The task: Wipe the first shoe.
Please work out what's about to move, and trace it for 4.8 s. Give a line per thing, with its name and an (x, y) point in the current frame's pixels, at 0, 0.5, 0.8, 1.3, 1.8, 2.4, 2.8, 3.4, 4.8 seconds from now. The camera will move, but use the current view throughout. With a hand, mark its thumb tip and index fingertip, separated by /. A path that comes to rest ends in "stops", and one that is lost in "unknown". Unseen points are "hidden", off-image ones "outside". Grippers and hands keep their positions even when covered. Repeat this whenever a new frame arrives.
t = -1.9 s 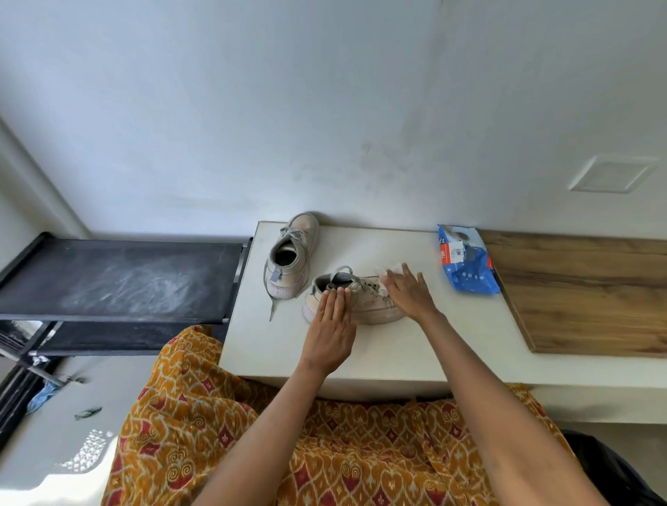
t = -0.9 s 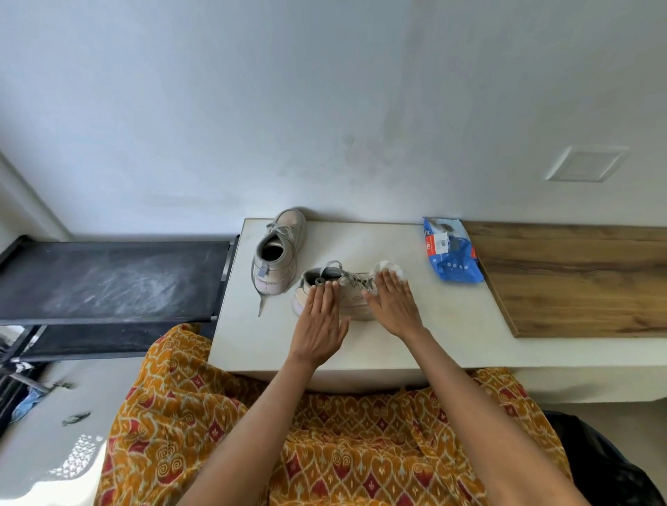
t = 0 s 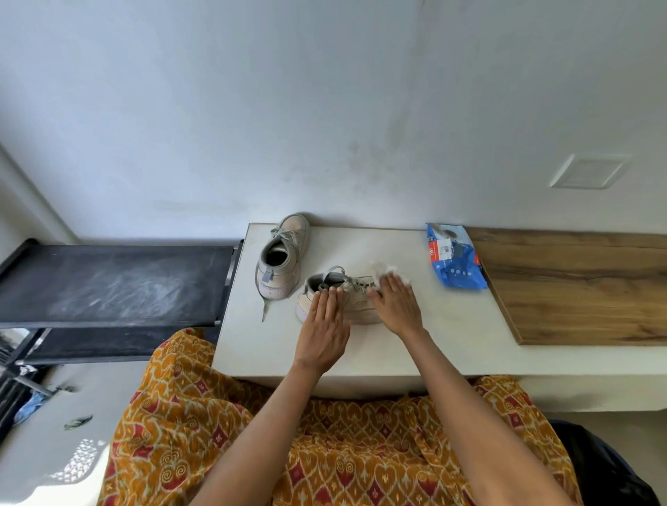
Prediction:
white wet wipe: (388, 274) (392, 277) (394, 287) (387, 290) (388, 282) (386, 286) (389, 291) (392, 281) (382, 290)
right hand: (370, 288)/(382, 273) (381, 296)/(395, 279) (386, 307)/(401, 286) (364, 311)/(381, 297) (371, 299)/(377, 283) (375, 304)/(378, 290) (388, 306)/(388, 290) (388, 295)/(402, 276) (380, 305)/(379, 288)

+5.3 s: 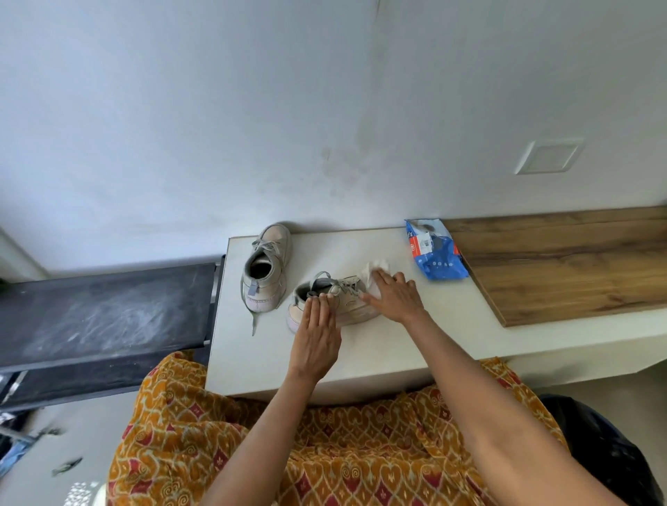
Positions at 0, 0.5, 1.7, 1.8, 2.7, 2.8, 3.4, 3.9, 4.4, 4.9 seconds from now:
white wet wipe: (376, 274) (372, 273) (367, 271) (372, 277) (366, 268) (365, 269) (370, 267) (363, 292) (375, 288) (366, 296)
left hand: (338, 328)/(328, 301) (337, 326)/(327, 301) (336, 328)/(326, 300) (336, 327)/(326, 299) (335, 327)/(327, 298) (335, 328)/(327, 299) (338, 326)/(325, 299) (335, 327)/(327, 304) (304, 312)/(311, 311) (308, 318)/(315, 319)
right hand: (361, 294)/(375, 270) (364, 299)/(368, 270) (364, 299)/(362, 269) (363, 301)/(372, 266) (348, 277)/(349, 267) (351, 278)/(349, 272) (367, 274)/(370, 267) (351, 313)/(352, 296) (370, 293)/(372, 293) (372, 299)/(372, 291)

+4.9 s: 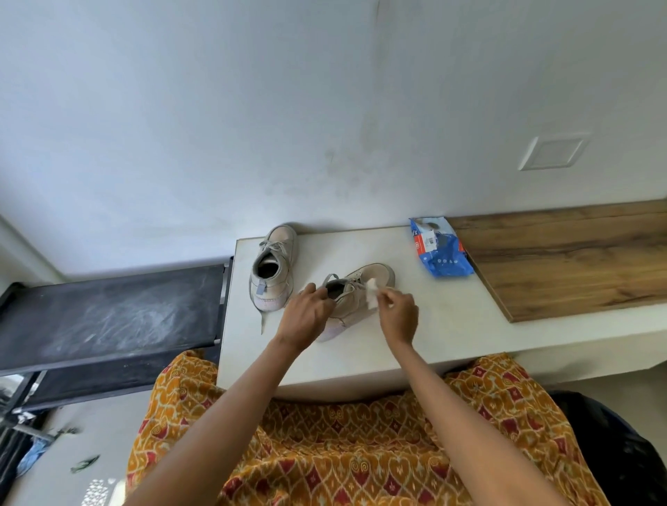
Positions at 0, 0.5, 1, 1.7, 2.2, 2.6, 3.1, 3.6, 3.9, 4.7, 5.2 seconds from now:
beige lace-up sneaker: (350, 296) (355, 288) (351, 288) (354, 285) (353, 283) (352, 284) (349, 287) (332, 294) (334, 286) (338, 269) (341, 267)
white wet wipe: (372, 293) (361, 309) (359, 309) (373, 281) (375, 310) (366, 282) (374, 276) (361, 289) (352, 272) (359, 286) (358, 273)
left hand: (315, 315)/(322, 316) (331, 326)/(333, 324) (326, 310)/(330, 307) (340, 315)/(349, 309) (343, 312)/(350, 303) (344, 307)/(350, 306) (327, 314)/(341, 300) (354, 313)/(361, 305) (345, 307)/(355, 300) (342, 286)/(345, 285) (343, 285)/(344, 282)
right hand: (378, 296)/(377, 288) (360, 316)/(357, 305) (351, 321)/(349, 308) (374, 294)/(368, 278) (367, 309)/(369, 310) (365, 288)/(362, 285) (373, 280)/(371, 275) (366, 295)/(359, 291) (353, 279)/(344, 282) (362, 282)/(357, 291) (360, 282)/(354, 289)

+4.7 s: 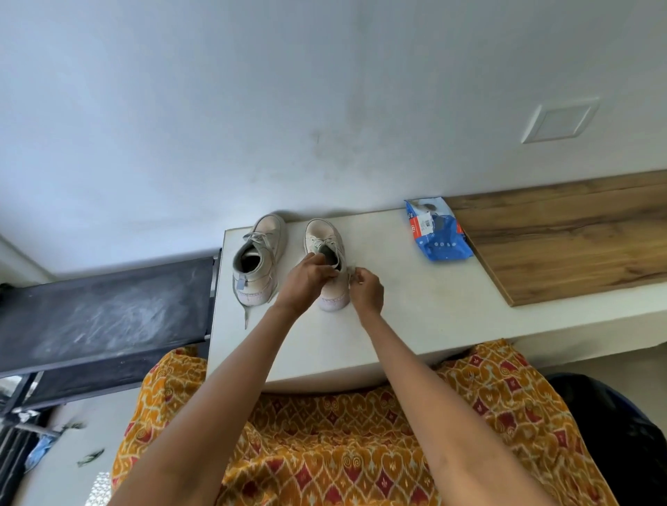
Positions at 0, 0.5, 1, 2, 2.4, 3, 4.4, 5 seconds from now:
beige lace-up sneaker: (327, 260) (330, 258) (330, 258) (326, 258) (325, 259) (322, 257) (331, 252) (337, 249)
white wet wipe: (351, 275) (350, 262) (345, 296) (346, 257) (352, 262) (344, 273) (367, 256) (371, 267)
left hand: (331, 277)/(335, 275) (332, 276)/(334, 273) (331, 275)/(333, 272) (336, 278)/(338, 274) (336, 278)/(334, 267) (332, 285)/(332, 265) (348, 266)/(351, 266) (358, 259)/(364, 254)
right hand: (353, 271)/(349, 281) (352, 272)/(346, 279) (354, 297)/(349, 290) (351, 264)/(348, 259) (363, 266)/(357, 262) (347, 279)/(346, 278) (372, 257)/(368, 255) (374, 280)/(370, 275)

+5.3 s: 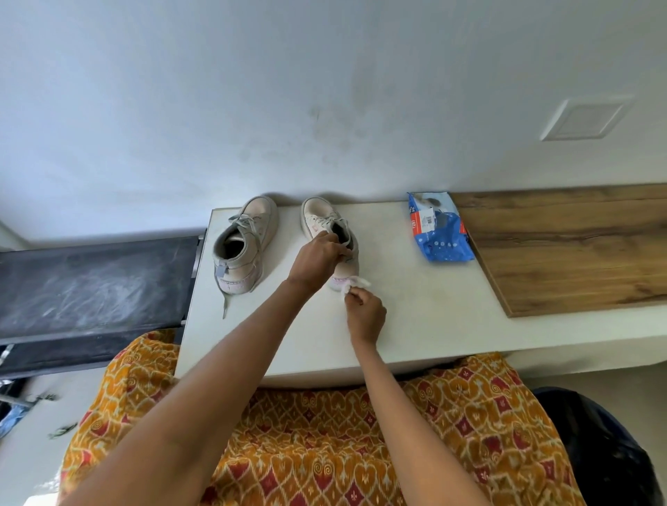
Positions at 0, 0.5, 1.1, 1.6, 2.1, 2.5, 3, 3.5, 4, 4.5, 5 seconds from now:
white wet wipe: (353, 284) (359, 266) (376, 255) (376, 254) (378, 252) (374, 263) (373, 277) (369, 270) (370, 254) (369, 280) (339, 256)
left hand: (345, 252)/(351, 248) (334, 253)/(334, 253) (356, 258)/(359, 255) (346, 264)/(358, 254) (345, 263)/(359, 251) (345, 262)/(360, 249) (346, 263)/(360, 252) (345, 262)/(359, 249) (346, 261)/(360, 250) (346, 261)/(360, 252) (335, 262)/(336, 283)
right hand: (348, 292)/(347, 292) (359, 253)/(352, 262) (380, 258)/(377, 253) (382, 255)/(377, 248) (379, 259)/(380, 253) (379, 266)/(380, 257) (362, 267)/(369, 270) (371, 266)/(373, 269) (378, 250)/(378, 253) (382, 270)/(380, 272) (356, 263)/(354, 259)

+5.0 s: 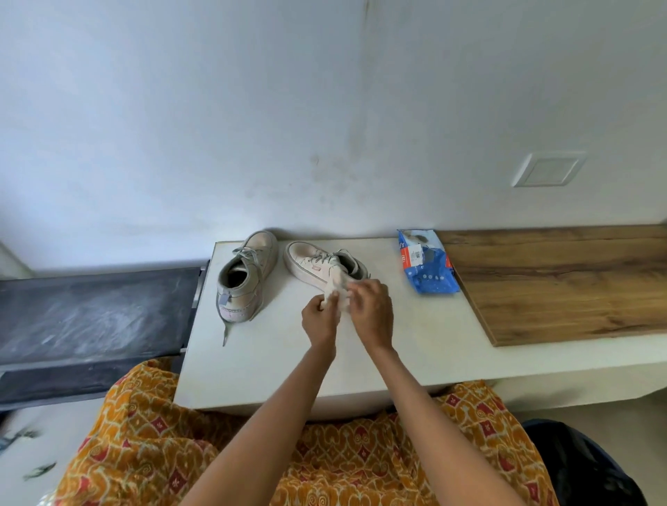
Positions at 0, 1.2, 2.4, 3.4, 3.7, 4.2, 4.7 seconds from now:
beige lace-up sneaker: (326, 269) (330, 266) (335, 257) stops
white wet wipe: (337, 286) (338, 278) (328, 266) (333, 271) (338, 291) (332, 263) (332, 249)
left hand: (332, 292)/(334, 311) (345, 291)/(335, 276) (334, 268)/(329, 271) (326, 283)/(334, 294) (337, 299)/(341, 307) (337, 268)/(343, 281) (335, 261)/(330, 248)
right hand: (352, 292)/(350, 288) (349, 292)/(350, 276) (360, 292)/(351, 274) stops

